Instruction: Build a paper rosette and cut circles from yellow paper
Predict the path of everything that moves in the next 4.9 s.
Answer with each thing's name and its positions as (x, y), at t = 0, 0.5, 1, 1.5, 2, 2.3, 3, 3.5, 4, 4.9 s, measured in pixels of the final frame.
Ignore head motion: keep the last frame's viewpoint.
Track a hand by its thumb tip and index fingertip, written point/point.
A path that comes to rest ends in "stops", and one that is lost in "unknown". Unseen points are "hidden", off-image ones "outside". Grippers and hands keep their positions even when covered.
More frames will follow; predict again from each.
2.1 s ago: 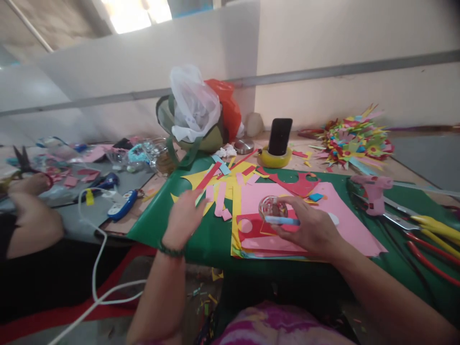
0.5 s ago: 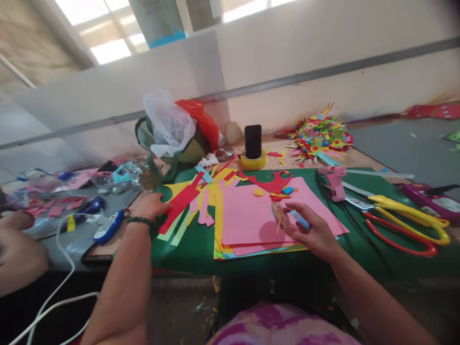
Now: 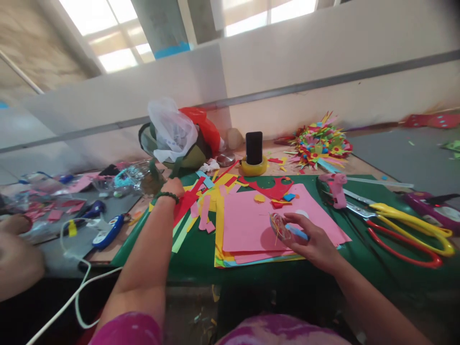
light blue pen: (297, 232) (293, 235) (327, 231) (287, 224) (260, 225) (264, 225) (268, 219) (263, 226) stops
round patterned lid: (279, 226) (277, 227) (299, 213) (272, 218) (254, 225) (251, 223) (257, 214) (254, 225) stops
yellow paper piece: (178, 187) (179, 179) (256, 208) (256, 218) (245, 223) (244, 228) (267, 221) stops
thin yellow paper scrap: (277, 236) (275, 238) (302, 230) hidden hidden hidden (225, 296) hidden hidden hidden
left hand: (187, 192)/(183, 189) (172, 182)/(170, 183) (251, 208)/(246, 205) (244, 243)/(250, 234) (246, 253)/(249, 242) (240, 237)/(235, 221) (216, 280)/(211, 304) (214, 267)/(232, 257) (242, 253)/(250, 244) (245, 252)/(251, 240)
right hand: (282, 237)/(282, 218) (285, 240)/(280, 220) (297, 226)/(302, 210) (273, 230)/(272, 215) (256, 235)/(256, 221) (256, 234)/(253, 216) (259, 225)/(259, 206) (258, 232)/(257, 220) stops

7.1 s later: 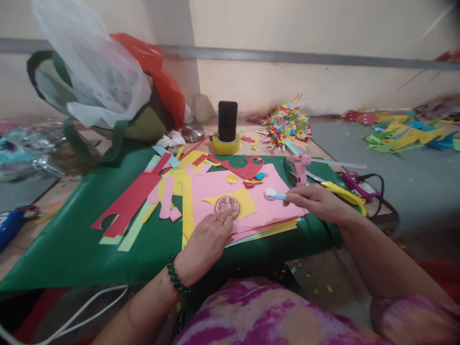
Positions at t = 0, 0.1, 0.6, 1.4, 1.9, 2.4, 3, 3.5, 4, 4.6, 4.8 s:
light blue pen: (277, 196) (282, 188) (239, 179) (214, 189) (230, 180) (251, 214) (222, 231) (255, 217) (288, 183) (279, 193) (258, 186)
small white bottle cap: (270, 193) (270, 193) (270, 193) (270, 193) (270, 193) (270, 193) (270, 193) (270, 193) (270, 193) (264, 194) (248, 198)
left hand: (232, 229)/(231, 226) (234, 228)/(231, 228) (242, 221)/(235, 209) (244, 221)/(236, 214) (241, 220)/(235, 213) (233, 214)/(228, 220) (241, 204)/(226, 212) (238, 207)/(225, 215) (237, 203)/(222, 216) (236, 216)/(227, 223) (234, 215)/(225, 222)
right hand: (277, 199)/(276, 211) (288, 193)/(280, 197) (228, 178)/(233, 187) (206, 190)/(217, 194) (219, 182)/(230, 188) (244, 212)/(241, 213) (216, 223)/(216, 224) (243, 220)/(241, 221) (278, 181)/(268, 178) (263, 198)/(264, 190) (250, 204)/(246, 192)

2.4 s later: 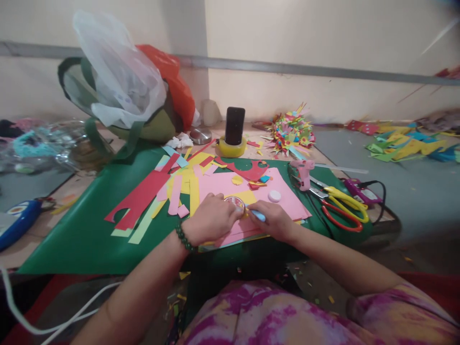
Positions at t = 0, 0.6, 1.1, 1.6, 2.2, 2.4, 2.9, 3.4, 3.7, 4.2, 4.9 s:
light blue pen: (257, 215) (229, 229) (261, 217) (294, 185) (283, 196) (263, 188) (253, 185) (295, 184) (268, 191) (236, 188) (298, 192)
round patterned lid: (236, 204) (231, 211) (236, 213) (237, 209) (235, 205) (235, 204) (235, 204) (236, 204) (239, 205) (226, 206) (281, 202)
small white bottle cap: (274, 196) (274, 196) (274, 196) (274, 196) (269, 196) (253, 200) stops
left hand: (239, 213)/(234, 219) (248, 204)/(232, 212) (245, 206)/(231, 214) (244, 203)/(228, 215) (243, 216)/(233, 222) (240, 214)/(231, 221) (239, 214)/(230, 221) (238, 214)/(232, 219) (237, 210)/(233, 220) (219, 226)/(219, 234) (218, 225)/(222, 228)
right hand: (250, 212)/(247, 213) (223, 221)/(222, 223) (249, 219)/(247, 221) (285, 182)/(275, 180) (268, 200)/(269, 193) (255, 205)/(252, 194) (253, 204)/(249, 202) (276, 188)/(279, 182) (254, 204)/(254, 195) (225, 218)/(230, 198) (278, 208)/(288, 193)

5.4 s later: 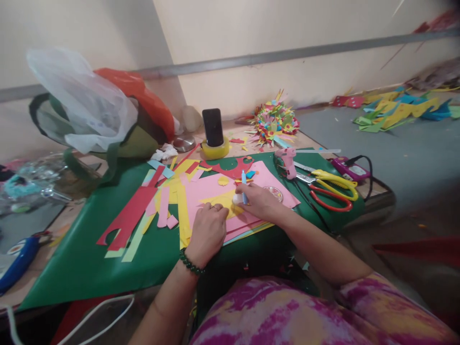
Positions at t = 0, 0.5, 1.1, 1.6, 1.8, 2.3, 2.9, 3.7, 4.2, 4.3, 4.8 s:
light blue pen: (244, 187) (245, 188) (246, 186) (246, 186) (247, 186) (248, 187) (248, 187) (233, 181) (229, 181) (233, 179) (255, 193)
yellow paper piece: (223, 203) (223, 202) (229, 199) (230, 197) (230, 197) (225, 203) (222, 203) (219, 204) stops
left hand: (222, 215)/(226, 220) (223, 215)/(226, 222) (225, 213)/(233, 198) (226, 213)/(235, 201) (225, 213)/(235, 199) (230, 228)/(239, 214) (233, 223)/(240, 216) (240, 218)/(244, 210) (239, 218)/(242, 206) (239, 217)/(242, 205) (232, 209)/(238, 204)
right hand: (238, 203)/(235, 193) (239, 204)/(235, 192) (240, 203)/(234, 187) (237, 201)/(236, 187) (238, 202)/(237, 187) (240, 202)/(238, 190) (242, 202)/(238, 190) (222, 177)/(232, 188) (221, 179)/(233, 187) (225, 176)/(235, 186) (245, 188)/(251, 199)

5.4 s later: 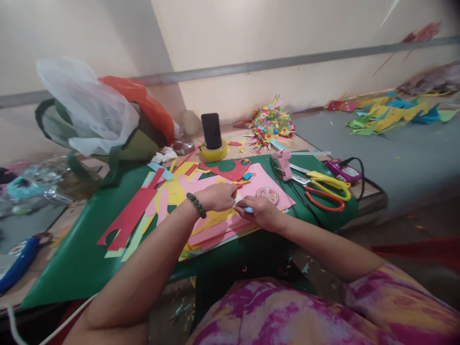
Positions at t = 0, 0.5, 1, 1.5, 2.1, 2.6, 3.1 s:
light blue pen: (246, 210) (250, 187) (258, 176) (234, 190) (239, 185) (236, 187) (266, 183)
left hand: (232, 200)/(234, 201) (231, 199)/(235, 200) (223, 167)/(234, 175) (206, 169)/(234, 169) (245, 217)/(223, 162) (221, 193)/(217, 157) (225, 187)/(219, 193)
right hand: (237, 209)/(236, 211) (241, 183)/(248, 195) (254, 166)/(251, 178) (229, 185)/(230, 191) (232, 175)/(240, 185) (230, 178)/(236, 187) (259, 185)/(255, 184)

